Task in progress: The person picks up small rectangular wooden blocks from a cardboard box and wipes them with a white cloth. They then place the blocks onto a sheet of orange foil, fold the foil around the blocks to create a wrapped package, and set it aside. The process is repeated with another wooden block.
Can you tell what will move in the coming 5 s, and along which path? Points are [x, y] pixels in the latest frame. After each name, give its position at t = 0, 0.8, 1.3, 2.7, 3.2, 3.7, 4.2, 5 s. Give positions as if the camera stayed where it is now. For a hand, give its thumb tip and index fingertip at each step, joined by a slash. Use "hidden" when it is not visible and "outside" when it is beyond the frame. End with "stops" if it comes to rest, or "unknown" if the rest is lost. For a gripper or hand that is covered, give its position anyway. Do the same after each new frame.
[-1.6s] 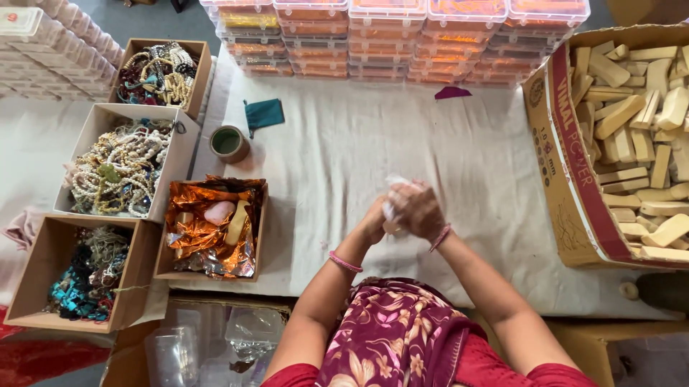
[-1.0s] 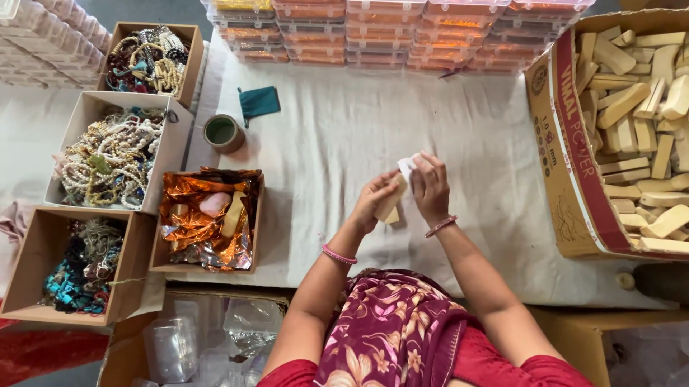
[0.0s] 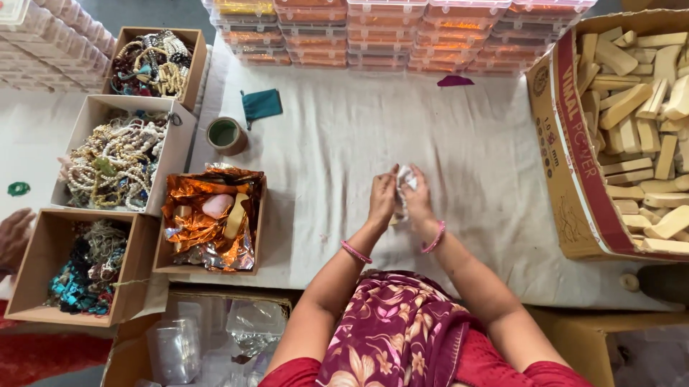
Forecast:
white cloth: [405, 181] [404, 173] [409, 177] [412, 174] [394, 188] [393, 173] [400, 206] [399, 190]
small wooden block: [395, 188] hidden hidden [401, 203] [405, 169] [390, 182] [377, 193] [378, 180]
small wooden block: [395, 219] [395, 219] [395, 219] [395, 219] [395, 219] hidden hidden [392, 169]
left hand: [395, 181]/[398, 168] [392, 174]/[407, 178] [397, 177]/[401, 171] [404, 184]/[413, 179] [399, 180]/[409, 177] [387, 169]/[398, 177] [387, 184]/[383, 176] [385, 171]/[385, 158]
right hand: [405, 181]/[413, 163] [402, 176]/[405, 161] [408, 180]/[424, 158] [415, 179]/[414, 171] [412, 185]/[414, 173] [402, 175]/[410, 156] [399, 213]/[404, 193] [398, 193]/[404, 171]

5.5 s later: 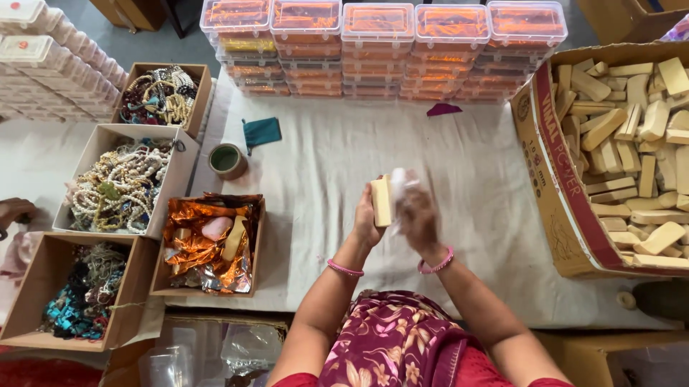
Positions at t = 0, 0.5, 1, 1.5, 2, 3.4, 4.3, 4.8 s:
white cloth: [402, 188] [378, 204] [387, 197] [378, 204] [387, 192] [374, 207] [391, 197] [407, 186]
small wooden block: [380, 202] [379, 210] [378, 215] [373, 212] [369, 210] hidden [388, 206] [401, 202]
small wooden block: [388, 193] hidden hidden hidden hidden hidden [388, 232] [388, 232]
left hand: [368, 183]/[395, 178] [379, 201]/[398, 196] [372, 206]/[390, 209] [368, 208]/[385, 205] [363, 206]/[384, 208] [354, 205]/[384, 207] [381, 205]/[389, 209] [393, 203]/[394, 196]
right hand: [398, 200]/[400, 180] [382, 205]/[382, 185] [376, 216]/[380, 195] [376, 223]/[372, 203] [374, 214]/[370, 199] [374, 215]/[370, 202] [391, 201]/[391, 194] [413, 179]/[407, 180]

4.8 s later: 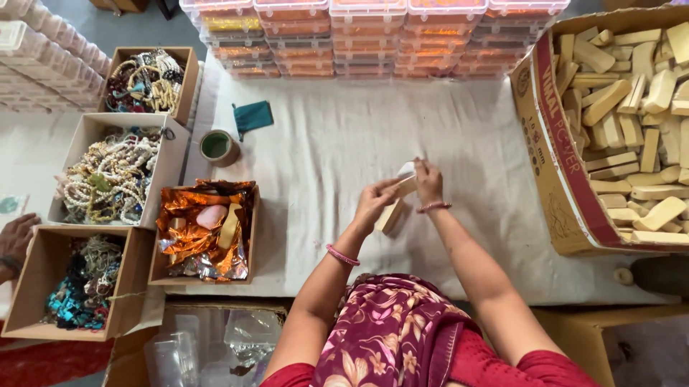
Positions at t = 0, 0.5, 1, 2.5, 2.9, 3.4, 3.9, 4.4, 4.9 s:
white cloth: [407, 170] [388, 167] [404, 156] [392, 176] [410, 176] [418, 197] [398, 180] [389, 179] [398, 172]
small wooden block: [401, 188] [390, 194] [394, 183] [380, 210] [392, 200] [404, 218] stops
small wooden block: [389, 216] [389, 216] [389, 216] [389, 216] [389, 216] [387, 212] [381, 184] [381, 206] hidden
left hand: [392, 188]/[394, 180] [382, 177]/[394, 177] [393, 179]/[390, 164] [384, 181]/[390, 175] [396, 185]/[397, 176] [394, 206]/[388, 188] [390, 190]/[398, 190] [364, 176]/[393, 175] [391, 177]/[395, 169]
right hand: [413, 162]/[407, 164] [399, 163]/[399, 151] [419, 154]/[414, 146] [394, 184]/[395, 172] [420, 163]/[407, 165] [412, 191]/[415, 185] [402, 197]/[396, 178] [392, 190]/[386, 172] [407, 166]/[400, 157]

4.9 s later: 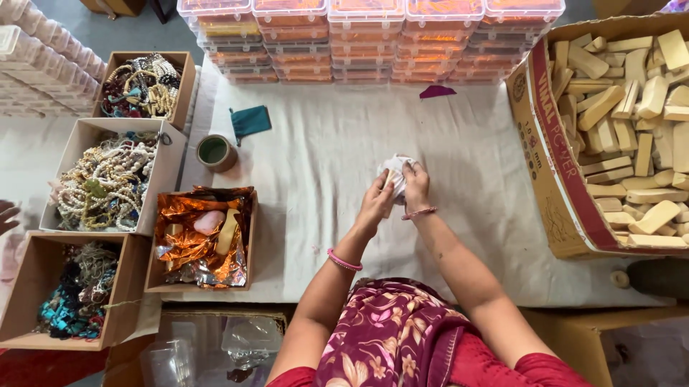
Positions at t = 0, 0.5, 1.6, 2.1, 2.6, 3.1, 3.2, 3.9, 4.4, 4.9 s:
white cloth: [395, 174] [402, 178] [409, 184] [375, 186] [375, 180] [402, 191] [392, 200] [376, 171] [383, 179] [388, 183]
small wooden block: hidden hidden [391, 181] [366, 167] [370, 180] [374, 194] [377, 189] hidden hidden hidden
left hand: [388, 179]/[391, 171] [391, 186]/[392, 177] [397, 188]/[393, 171] [367, 172]/[368, 160] [367, 176]/[388, 176] [371, 178]/[377, 172] [377, 177]/[388, 173] [387, 183]/[396, 172] [382, 188]/[391, 188] [383, 186]/[394, 183]
right hand: [403, 167]/[397, 158] [404, 174]/[392, 178] [410, 200]/[409, 179] [374, 203]/[382, 179] [379, 206]/[379, 189] [403, 169]/[407, 165] [398, 172]/[404, 164] [383, 187]/[380, 173] [400, 187]/[398, 180] [403, 190]/[403, 183]

